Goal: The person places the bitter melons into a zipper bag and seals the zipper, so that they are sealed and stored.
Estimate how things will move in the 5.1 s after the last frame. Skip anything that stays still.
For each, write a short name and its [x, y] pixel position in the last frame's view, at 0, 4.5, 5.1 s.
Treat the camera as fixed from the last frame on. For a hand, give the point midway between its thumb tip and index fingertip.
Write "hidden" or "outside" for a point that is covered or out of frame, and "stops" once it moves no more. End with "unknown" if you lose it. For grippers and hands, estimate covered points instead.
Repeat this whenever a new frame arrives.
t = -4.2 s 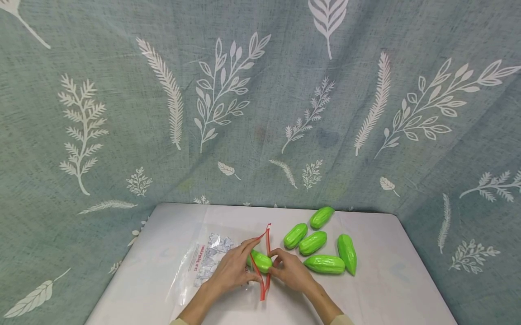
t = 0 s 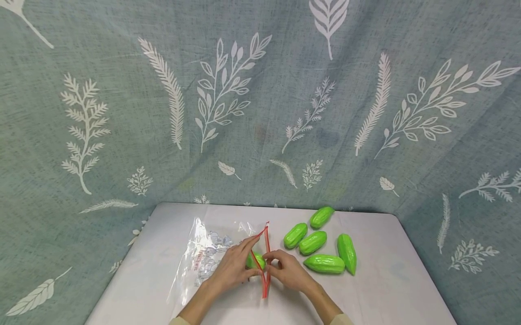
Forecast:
right hand: [250, 261] [332, 245] [332, 245]

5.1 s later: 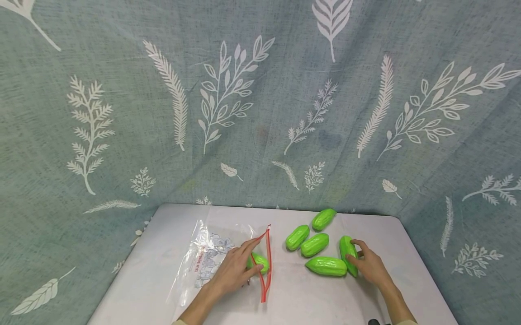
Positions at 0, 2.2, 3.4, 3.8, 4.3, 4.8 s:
long pointed green bitter melon: [348, 255] [342, 248] [331, 246] [328, 247] [323, 248] [318, 250]
right hand: [334, 247] [327, 240] [315, 240] [312, 240] [307, 240] [302, 242]

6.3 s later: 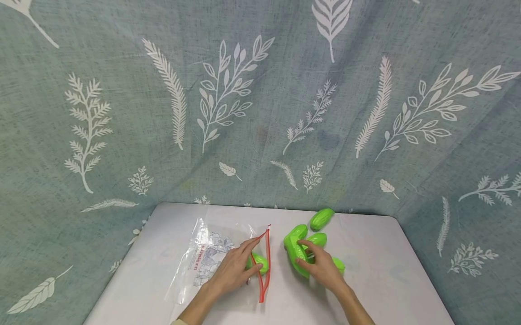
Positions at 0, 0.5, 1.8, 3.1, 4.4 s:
long pointed green bitter melon: [296, 255] [291, 258] [277, 263] [269, 265] [265, 264]
right hand: [282, 249] [275, 251] [261, 257] [256, 259] [252, 258]

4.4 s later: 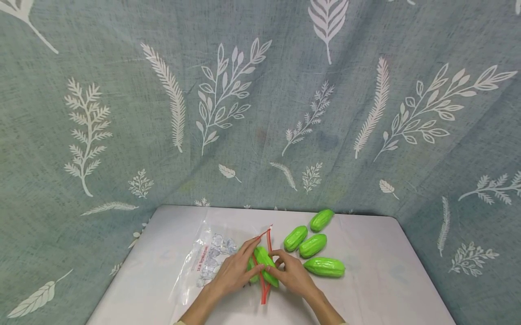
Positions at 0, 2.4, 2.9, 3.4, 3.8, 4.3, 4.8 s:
long pointed green bitter melon: [265, 265] [262, 264] [259, 265] [255, 265] [252, 266] stops

